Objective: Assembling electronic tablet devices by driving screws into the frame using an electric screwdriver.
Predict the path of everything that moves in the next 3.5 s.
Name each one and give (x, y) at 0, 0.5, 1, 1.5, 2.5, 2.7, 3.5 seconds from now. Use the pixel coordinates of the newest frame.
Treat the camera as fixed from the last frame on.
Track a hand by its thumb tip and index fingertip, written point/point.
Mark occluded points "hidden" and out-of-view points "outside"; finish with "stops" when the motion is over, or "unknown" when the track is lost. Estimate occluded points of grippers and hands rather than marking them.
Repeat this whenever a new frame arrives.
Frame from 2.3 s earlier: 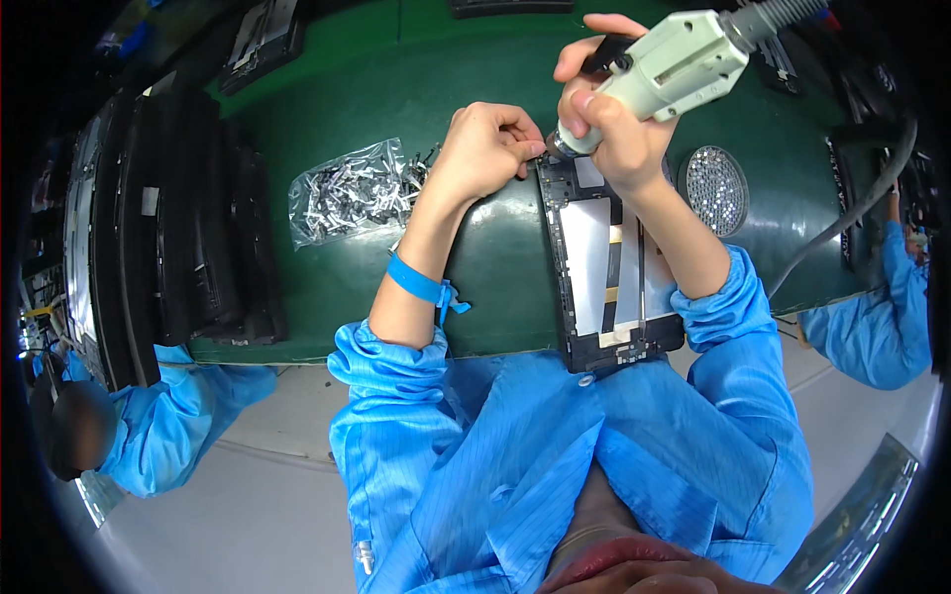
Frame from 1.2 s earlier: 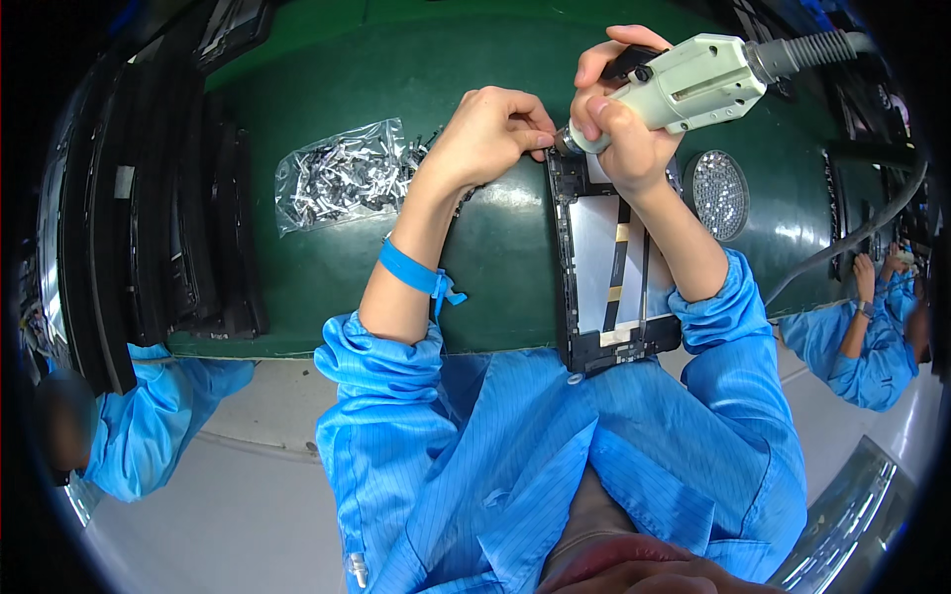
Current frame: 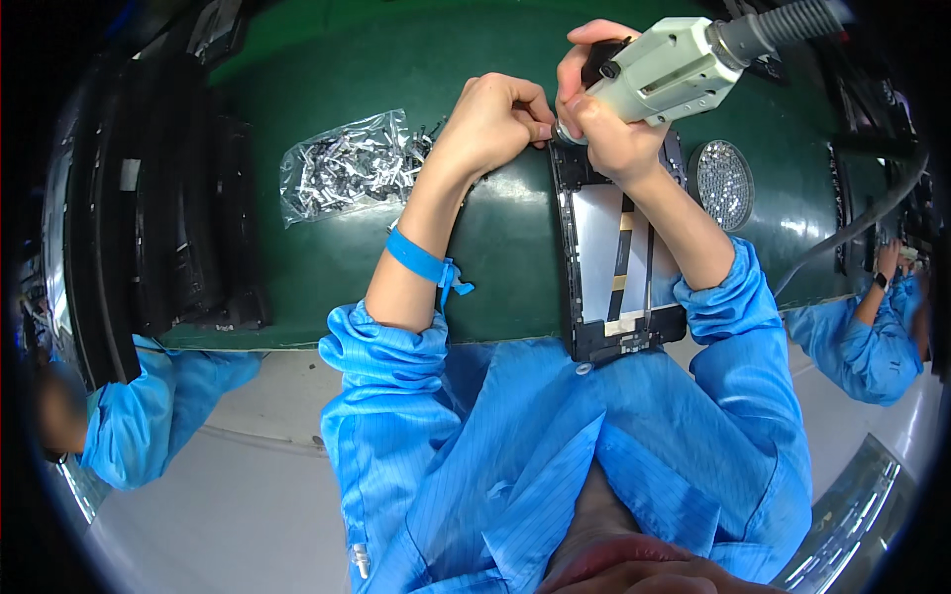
pale green electric screwdriver: (661, 74) (778, 42) (884, 138) (882, 156) (795, 158) stops
open black tablet frame: (620, 245) (631, 241) outside outside stops
open black tablet frame: outside outside outside outside (601, 213) (598, 211) (610, 216)
left hand: (538, 124)/(543, 122) (606, 316)/(560, 264) outside outside/(324, 5) (561, 292)/(532, 249) (554, 289)/(527, 243) (563, 295)/(517, 222)
right hand: (576, 97)/(577, 27) (717, 20)/outside unknown

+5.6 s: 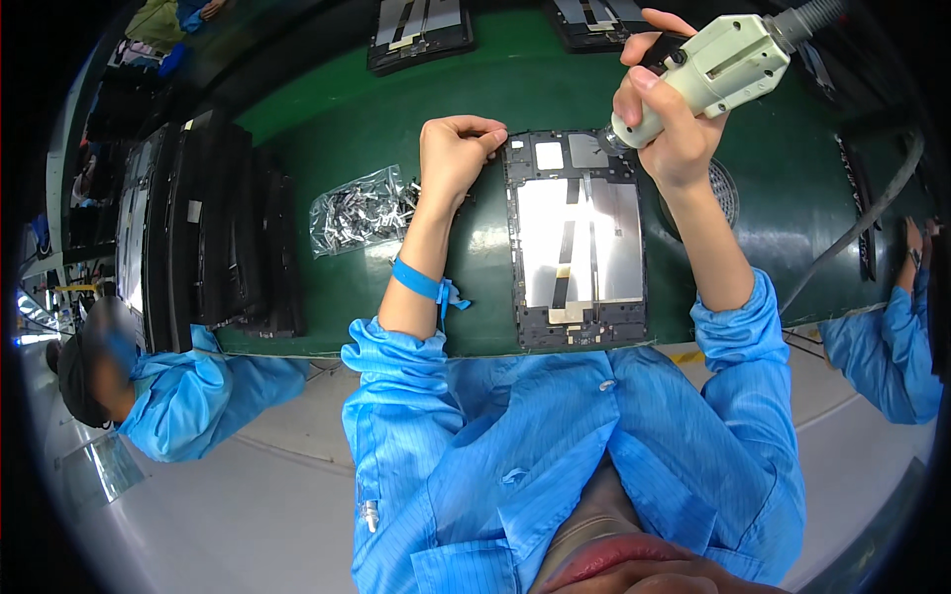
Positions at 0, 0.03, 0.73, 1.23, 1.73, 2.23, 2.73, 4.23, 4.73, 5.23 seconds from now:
pale green electric screwdriver: (704, 76) (705, 76) (656, 84) (620, 92) (631, 92) (633, 94) (637, 95) (600, 107) (594, 109) (578, 113)
open black tablet frame: (576, 241) (577, 241) (579, 272) (557, 266) (559, 268) (559, 267) (559, 266) (554, 266) stops
left hand: (500, 134)/(499, 128) (500, 134)/(499, 129) (521, 177)/(524, 173) (520, 178)/(520, 171) (539, 192)/(530, 171) (537, 189)/(535, 176) (542, 191)/(540, 179) (527, 180)/(530, 169) stops
right hand: (649, 89)/(667, 22) (637, 79)/(652, 16) (577, 109)/(590, 31) (546, 121)/(560, 44) (554, 116)/(571, 42) (555, 121)/(572, 41) (556, 118)/(579, 41) (534, 127)/(539, 64) (529, 132)/(531, 68) (514, 146)/(507, 85)

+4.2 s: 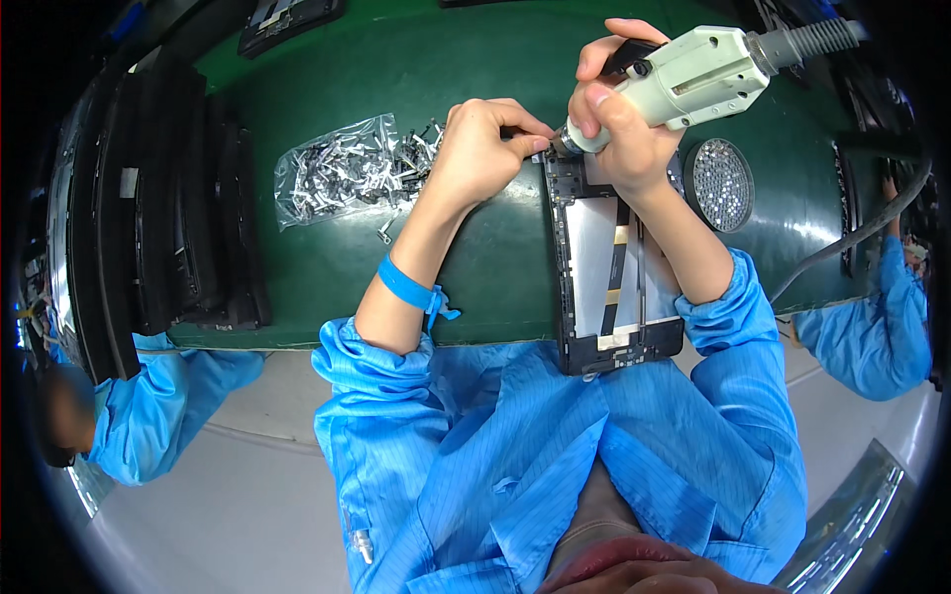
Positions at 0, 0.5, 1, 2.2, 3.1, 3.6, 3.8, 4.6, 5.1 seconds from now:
pale green electric screwdriver: (678, 85) (673, 85) (655, 86) (851, 77) (870, 167) (815, 167) (806, 161) (796, 166) (795, 173)
open black tablet frame: (615, 255) (613, 255) (609, 258) (725, 131) (833, 69) stops
open black tablet frame: outside outside outside outside outside outside outside (601, 223) (606, 228)
left hand: (544, 143)/(549, 132) (544, 141)/(546, 132) (539, 141)/(544, 131) (576, 157)/(528, 98) outside/(321, 9) outside outside (552, 302)/(518, 244) (560, 308)/(528, 242)
right hand: (594, 89)/(613, 20) (588, 93)/(604, 22) (565, 105)/(571, 34) unknown

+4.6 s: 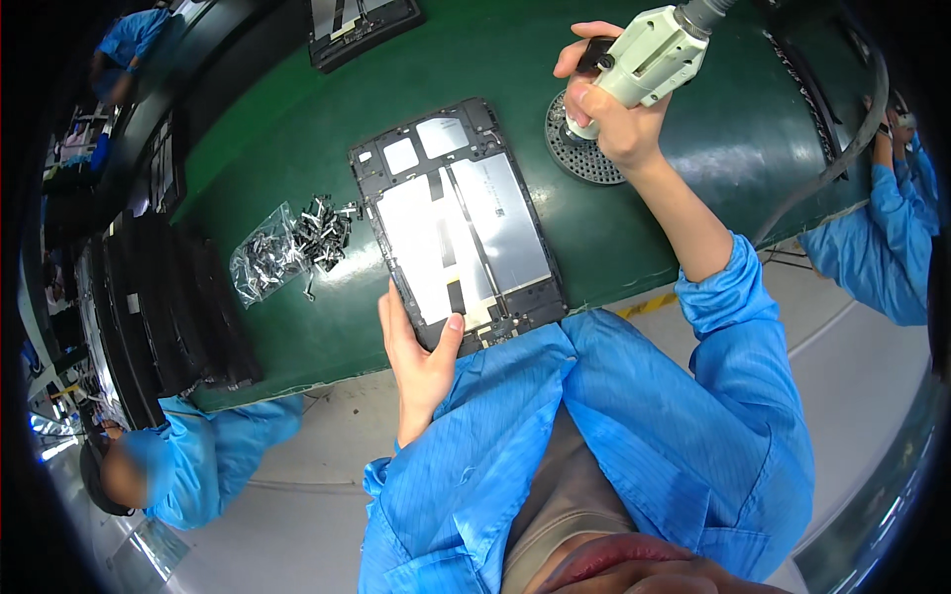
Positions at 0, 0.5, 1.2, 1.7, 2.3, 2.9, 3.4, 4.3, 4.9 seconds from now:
pale green electric screwdriver: (643, 64) (639, 72) (625, 70) (668, 55) (593, 28) (428, 63) (423, 65) (433, 63) (437, 57)
open black tablet frame: (458, 230) (470, 231) (482, 232) (482, 232) (491, 230) (513, 261) (518, 261) (510, 267) (507, 267)
left hand: (454, 315)/(405, 272) (464, 318)/(412, 268) (366, 244)/(352, 229) (336, 201)/(338, 200) (393, 147)/(390, 148) (412, 179)/(411, 174) (416, 185)/(414, 170) stops
right hand: (580, 86)/(574, 30) (576, 105)/(553, 48) (558, 96)/(554, 37) (598, 54)/outside (522, 49)/outside (364, 135)/(351, 57) (360, 129)/(364, 49) (361, 119)/(378, 28) (364, 115)/(381, 25)

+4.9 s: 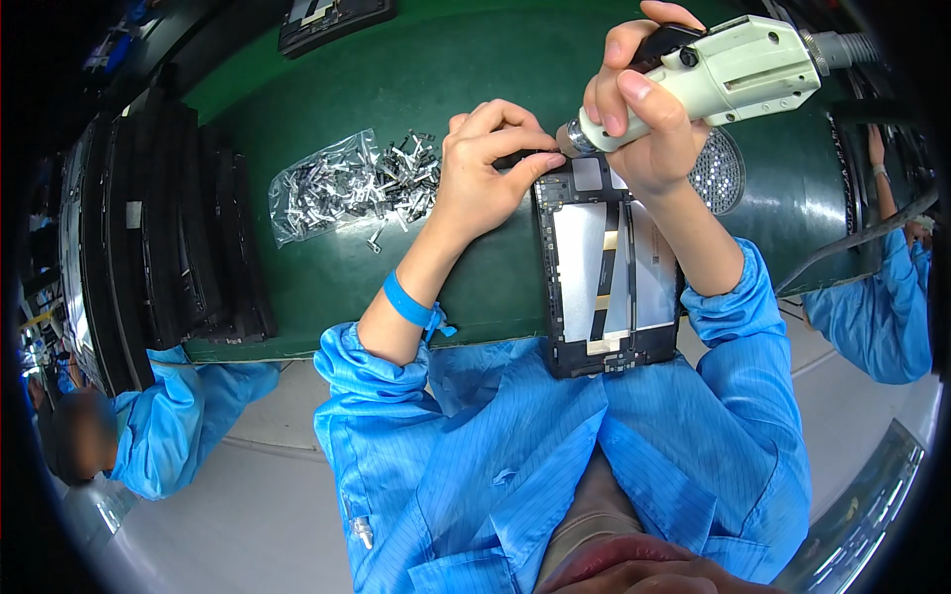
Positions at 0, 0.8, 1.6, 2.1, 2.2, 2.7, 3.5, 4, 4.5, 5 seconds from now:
pale green electric screwdriver: (713, 79) (715, 83) (727, 89) (731, 85) (739, 85) (798, 76) (800, 77) (798, 80) (800, 81) (788, 82)
left hand: (550, 162)/(546, 145) (552, 160)/(545, 152) (558, 162)/(556, 155) (569, 145)/(577, 143) (573, 140)/(579, 145) (631, 126)/(636, 140) (639, 122)/(643, 132) (646, 140)/(650, 138) (647, 131)/(643, 136) (640, 146)/(639, 132)
right hand: (622, 81)/(644, 3) (631, 82)/(652, 3) (640, 90)/(662, 4) (655, 78)/(680, 0) (668, 74)/outside (750, 52)/outside (766, 39)/outside (767, 42)/outside (773, 39)/outside (767, 41)/outside

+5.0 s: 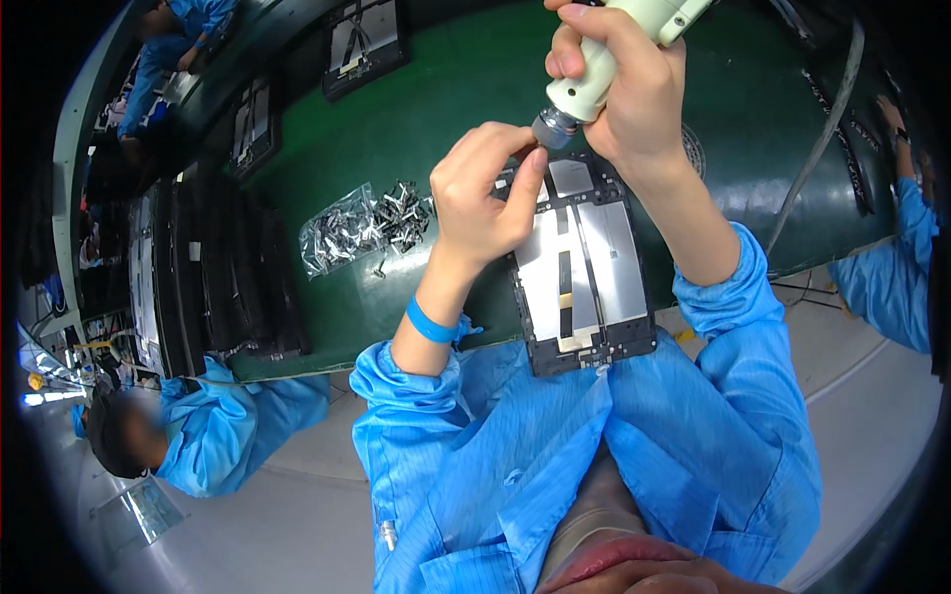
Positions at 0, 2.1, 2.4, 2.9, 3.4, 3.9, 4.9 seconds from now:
pale green electric screwdriver: (627, 37) (831, 70) (844, 79) (858, 69) (883, 115) (794, 97) hidden
open black tablet frame: (364, 45) (364, 45) (326, 51) (351, 8) (757, 115) (779, 151) (779, 151)
left hand: (539, 153)/(534, 141) (379, 63)/(360, 69) (311, 98)/(290, 120) (297, 56)/(301, 59) (737, 111)/(728, 109) (583, 140)/(585, 125) (478, 164)/(483, 158)

